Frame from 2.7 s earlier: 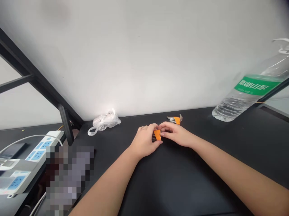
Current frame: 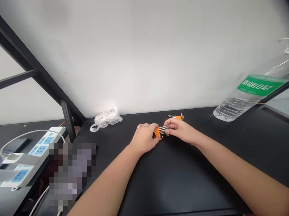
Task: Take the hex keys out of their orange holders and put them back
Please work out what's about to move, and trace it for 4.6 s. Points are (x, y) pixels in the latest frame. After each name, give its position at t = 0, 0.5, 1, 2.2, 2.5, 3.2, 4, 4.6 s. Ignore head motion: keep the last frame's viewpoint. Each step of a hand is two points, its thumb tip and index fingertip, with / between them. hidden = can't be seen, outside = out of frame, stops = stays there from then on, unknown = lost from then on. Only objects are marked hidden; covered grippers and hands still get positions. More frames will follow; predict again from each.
bunch of silver hex keys: (163, 129) (164, 130) (169, 129) (171, 128) (170, 129) (171, 129) (171, 131) hidden
right hand: (165, 131)/(165, 129) (166, 133)/(166, 129) (173, 129)/(173, 128) (177, 126)/(181, 129) (179, 123)/(180, 125) (177, 127)/(175, 127) (177, 132)/(174, 129) (166, 135)/(167, 139)

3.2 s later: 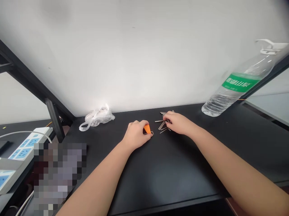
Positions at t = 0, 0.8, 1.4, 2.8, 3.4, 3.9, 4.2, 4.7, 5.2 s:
largest silver hex key: hidden hidden hidden hidden hidden (162, 118) (156, 121) (156, 122) hidden
left hand: (153, 134)/(150, 127) (153, 135)/(152, 127) (155, 134)/(153, 124) (153, 135)/(151, 126) (153, 135)/(151, 125) (152, 134)/(151, 124) (152, 133)/(151, 123) (155, 135)/(154, 124) (154, 133)/(153, 121)
right hand: (168, 123)/(167, 124) (168, 128)/(166, 125) (157, 132)/(159, 135) (168, 130)/(165, 128) (169, 124)/(168, 124) (170, 120)/(167, 120) (166, 121)/(162, 123) (164, 123)/(158, 124) (170, 124)/(169, 127)

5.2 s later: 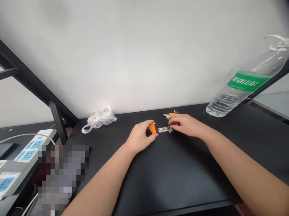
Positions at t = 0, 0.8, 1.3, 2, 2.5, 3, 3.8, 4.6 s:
silver hex key: hidden hidden hidden hidden (164, 128) (160, 123) (160, 126) hidden
left hand: (157, 134)/(155, 122) (156, 134)/(155, 123) (156, 135)/(155, 123) (157, 137)/(160, 130) (157, 132)/(158, 123) (154, 131)/(154, 120) (157, 135)/(159, 124) (156, 133)/(160, 128)
right hand: (172, 126)/(172, 128) (169, 124)/(165, 126) (170, 124)/(165, 127) (161, 133)/(160, 131) (173, 128)/(173, 130) (169, 123)/(166, 126) (170, 125)/(164, 128) (173, 130)/(173, 132)

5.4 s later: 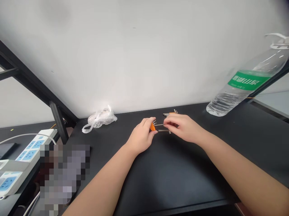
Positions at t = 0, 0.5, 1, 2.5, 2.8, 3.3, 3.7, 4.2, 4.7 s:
small silver hex key: hidden hidden hidden hidden hidden (167, 129) (160, 129) stops
left hand: (156, 131)/(157, 119) (157, 134)/(160, 123) (156, 132)/(159, 127) (155, 133)/(158, 123) (155, 132)/(158, 122) (155, 132)/(158, 121) (156, 132)/(158, 120) (156, 133)/(158, 121) (158, 135)/(160, 123)
right hand: (168, 125)/(167, 129) (163, 129)/(158, 132) (173, 129)/(173, 132) (170, 132)/(171, 133) (170, 132)/(170, 133) (175, 133)/(176, 134) (168, 130)/(168, 133) (167, 129)/(169, 133) (164, 128)/(162, 132)

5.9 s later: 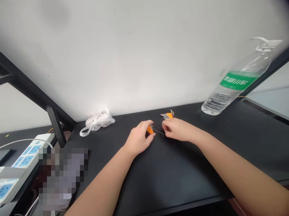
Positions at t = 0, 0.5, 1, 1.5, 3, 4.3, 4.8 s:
orange hex key holder: (150, 130) (149, 129) (151, 133) (151, 130) (151, 130) hidden (136, 120)
orange hex key holder: (169, 116) (169, 116) (169, 116) (169, 116) (169, 116) (169, 116) (152, 136)
small silver hex key: (163, 129) (157, 131) (156, 133) (157, 130) hidden hidden hidden
bunch of steel hex keys: (164, 116) (164, 116) (164, 116) (164, 116) (164, 116) (164, 116) (149, 137)
left hand: (153, 134)/(154, 124) (153, 134)/(153, 121) (154, 137)/(156, 124) (154, 135)/(155, 126) (153, 134)/(156, 124) (140, 128)/(146, 120) (158, 143)/(153, 132)
right hand: (168, 133)/(169, 133) (164, 132)/(164, 135) (164, 132)/(160, 135) (161, 130)/(159, 129) (163, 131)/(160, 134) (171, 117)/(167, 113) (159, 133)/(154, 130)

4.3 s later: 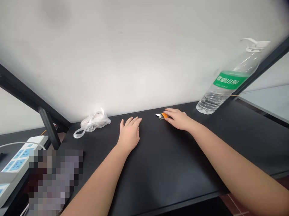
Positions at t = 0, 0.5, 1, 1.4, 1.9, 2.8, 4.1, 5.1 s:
orange hex key holder: (165, 116) (147, 137) (146, 134) stops
bunch of steel hex keys: (160, 116) (145, 138) (148, 131) (149, 133) (150, 134) (150, 134) (152, 131) (154, 132)
left hand: (136, 129)/(142, 120) (154, 143)/(149, 133) (148, 138)/(149, 127) (150, 140)/(148, 129) (150, 140)/(148, 130) (150, 140)/(147, 134) (150, 139)/(149, 130) (151, 140)/(149, 131)
right hand: (167, 117)/(164, 113) (155, 134)/(150, 130) (149, 132)/(148, 129) (150, 129)/(149, 127) (151, 127)/(150, 123) (153, 127)/(149, 123) (150, 133)/(147, 125) (162, 133)/(158, 131)

